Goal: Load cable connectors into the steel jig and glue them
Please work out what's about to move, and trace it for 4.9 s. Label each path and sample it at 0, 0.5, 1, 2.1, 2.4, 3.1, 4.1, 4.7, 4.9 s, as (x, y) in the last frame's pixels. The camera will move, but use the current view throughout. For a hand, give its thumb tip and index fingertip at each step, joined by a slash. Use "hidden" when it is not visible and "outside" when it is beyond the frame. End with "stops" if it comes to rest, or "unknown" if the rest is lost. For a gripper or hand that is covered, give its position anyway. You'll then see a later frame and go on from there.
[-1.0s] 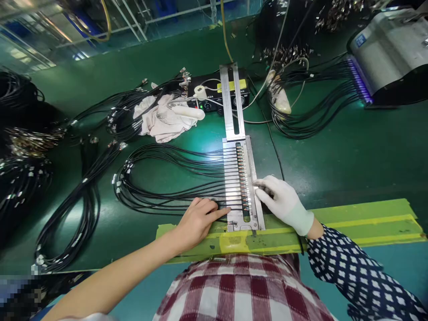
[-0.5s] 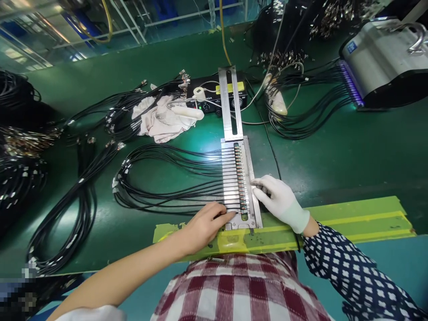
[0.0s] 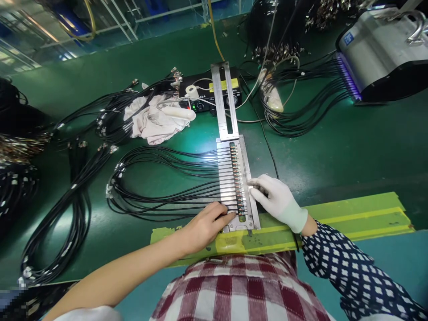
plastic-wrapped tan bottle: (272, 95) (272, 95) (272, 95) (272, 95) (272, 95) (272, 95) (274, 94) (245, 155) (203, 118)
left hand: (222, 220)/(235, 215) (223, 221)/(236, 216) (217, 224)/(232, 216) (235, 169)/(235, 148) (234, 168)/(234, 149) (231, 167)/(231, 152) (290, 105)/(271, 90) (229, 197)/(217, 146) (206, 174)/(169, 127)
right hand: (252, 188)/(249, 186) (252, 188)/(249, 185) (253, 187)/(250, 186) (226, 75)/(228, 61) (260, 86)/(264, 76) (265, 124)/(256, 110) (379, 90)/(375, 90) (377, 77)/(389, 58) unknown

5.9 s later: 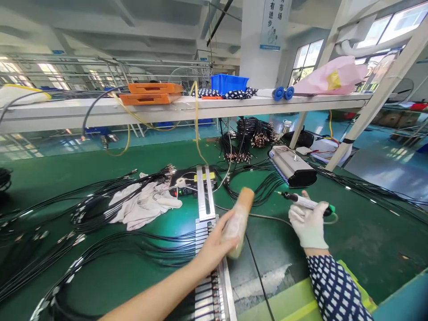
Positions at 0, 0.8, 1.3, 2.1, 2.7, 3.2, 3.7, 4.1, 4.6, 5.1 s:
plastic-wrapped tan bottle: (237, 223) (263, 189) stops
glue syringe with green cap and hose: (306, 203) (244, 211) (237, 220) (234, 230) stops
left hand: (237, 238)/(233, 211) (194, 223)/(195, 218) (198, 224)/(195, 227) stops
right hand: (325, 198)/(304, 193) (230, 214)/(231, 207) (220, 222)/(219, 218) (216, 234)/(214, 227) stops

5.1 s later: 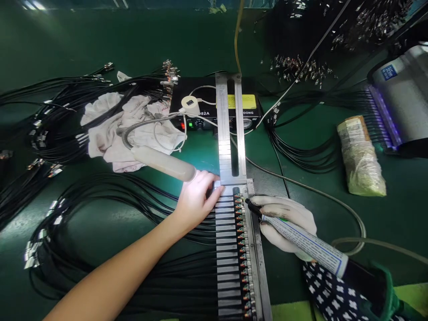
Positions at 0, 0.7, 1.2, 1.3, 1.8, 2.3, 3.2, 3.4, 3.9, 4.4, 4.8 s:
glue syringe with green cap and hose: (311, 247) (312, 248) (317, 233) (327, 210) (312, 183) (318, 225) (313, 233) (314, 234) (313, 233) (321, 242) (314, 243)
right hand: (259, 222)/(261, 214) (259, 225)/(260, 216) (263, 215)/(266, 207) (277, 199)/(279, 193) (297, 182)/(285, 176) (265, 209)/(269, 201) (257, 213)/(260, 206) (258, 214)/(261, 206) (258, 213)/(262, 206) (263, 218)/(267, 211) (261, 220)/(263, 214)

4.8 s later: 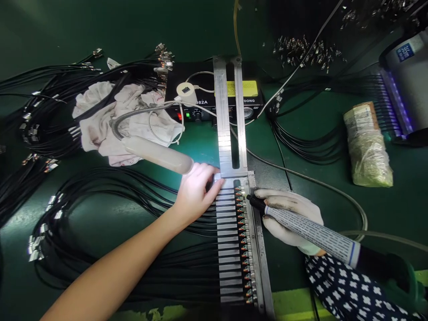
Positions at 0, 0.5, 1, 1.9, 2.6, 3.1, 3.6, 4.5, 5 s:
glue syringe with green cap and hose: (318, 235) (318, 234) (321, 237) (333, 249) (321, 247) (323, 251) (321, 248) (325, 261) (327, 262)
right hand: (263, 212)/(265, 206) (262, 212)/(265, 206) (264, 215)/(266, 209) (269, 219)/(273, 212) (262, 223)/(265, 215) (264, 225)/(267, 218) (261, 222)/(265, 215) (263, 231)/(267, 223) (264, 232)/(267, 224)

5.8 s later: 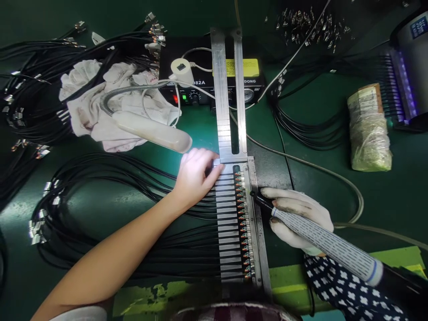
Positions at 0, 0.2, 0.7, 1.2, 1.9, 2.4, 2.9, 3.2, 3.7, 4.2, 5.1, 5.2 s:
glue syringe with green cap and hose: (329, 244) (326, 249) (325, 247) (328, 250) (325, 244) (328, 250) (328, 245) (324, 239) (323, 254) (324, 255) stops
right hand: (266, 217)/(270, 206) (266, 222)/(269, 213) (265, 220)/(268, 211) (266, 221)/(268, 212) (264, 220)/(269, 209) (266, 222)/(269, 212) (268, 220)/(271, 213) (267, 216)/(270, 209) (269, 229)/(270, 222) (269, 230)/(270, 222) (268, 226)/(269, 221) (267, 225)/(269, 219)

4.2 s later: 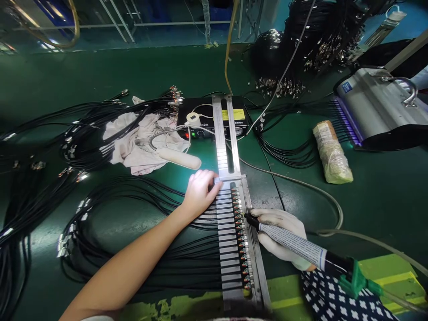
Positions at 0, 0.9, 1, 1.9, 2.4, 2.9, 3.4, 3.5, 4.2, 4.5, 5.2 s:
glue syringe with green cap and hose: (300, 245) (301, 243) (301, 243) (303, 258) (306, 261) (304, 259) (318, 275) (311, 273) (307, 267) (306, 266) (309, 268)
right hand: (259, 231)/(258, 223) (258, 228)/(257, 222) (257, 228)/(257, 221) (258, 239)/(259, 230) (259, 241)/(260, 233) (258, 240)/(260, 231) (266, 248)/(266, 238) (265, 250)/(264, 239) (259, 247)/(260, 235) stops

